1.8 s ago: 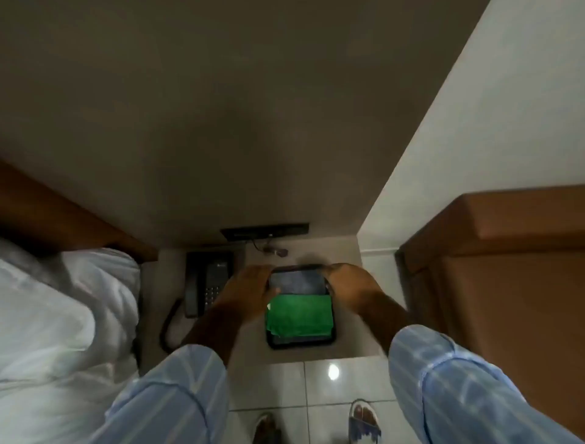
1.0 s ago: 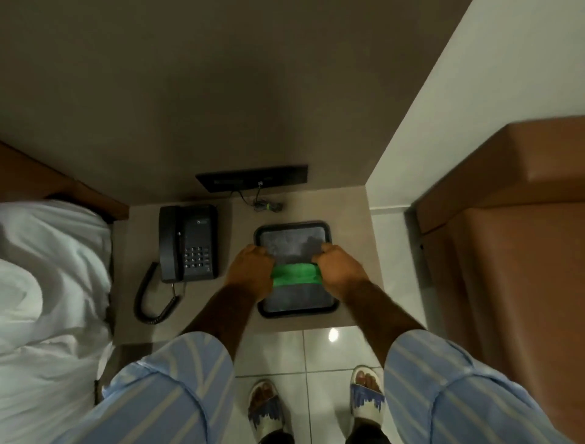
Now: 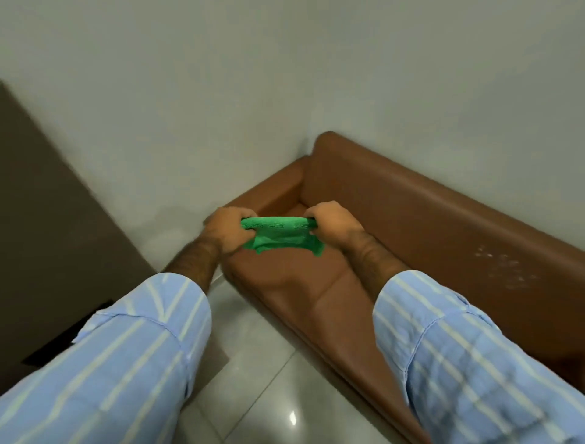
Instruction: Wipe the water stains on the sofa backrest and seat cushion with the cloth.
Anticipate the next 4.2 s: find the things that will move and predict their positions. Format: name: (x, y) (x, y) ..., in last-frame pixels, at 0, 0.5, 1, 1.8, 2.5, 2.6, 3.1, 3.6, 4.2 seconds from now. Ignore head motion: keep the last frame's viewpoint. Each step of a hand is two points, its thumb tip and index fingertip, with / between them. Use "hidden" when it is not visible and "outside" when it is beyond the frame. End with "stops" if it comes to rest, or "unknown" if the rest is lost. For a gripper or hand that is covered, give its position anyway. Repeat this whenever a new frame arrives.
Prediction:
green cloth: (282, 233) (507, 268) (507, 260) (492, 234) (533, 270) (537, 274) (544, 288) (482, 281) (542, 316)
left hand: (250, 237)/(260, 228) (463, 259)/(471, 252) (481, 243)/(496, 243) (479, 223)/(471, 222) (530, 282)/(524, 270) (536, 289)/(535, 278) (545, 301)/(540, 288) (479, 289)/(468, 279) (543, 322)/(534, 309)
right hand: (316, 233)/(308, 226) (529, 278)/(526, 271) (544, 279)/(548, 280) (538, 250)/(535, 229) stops

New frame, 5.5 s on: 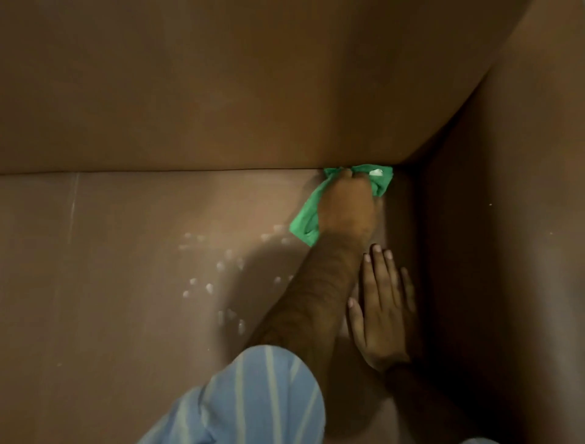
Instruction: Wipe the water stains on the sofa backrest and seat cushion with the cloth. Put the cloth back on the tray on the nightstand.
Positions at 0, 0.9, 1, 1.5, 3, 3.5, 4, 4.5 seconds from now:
green cloth: (336, 195) (203, 216) (269, 260) (160, 244) (299, 275) (295, 294) (260, 288) outside
left hand: (369, 193)/(361, 186) (221, 230)/(208, 207) (278, 284)/(276, 252) (178, 261)/(163, 238) (314, 303)/(315, 263) (281, 310)/(306, 239) (241, 314)/(237, 288) outside
right hand: (356, 292)/(372, 255) (357, 291)/(375, 253) (358, 291)/(374, 253) (359, 293)/(376, 254) (371, 312)/(378, 273) (326, 279)/(339, 299) (281, 308)/(282, 287) outside

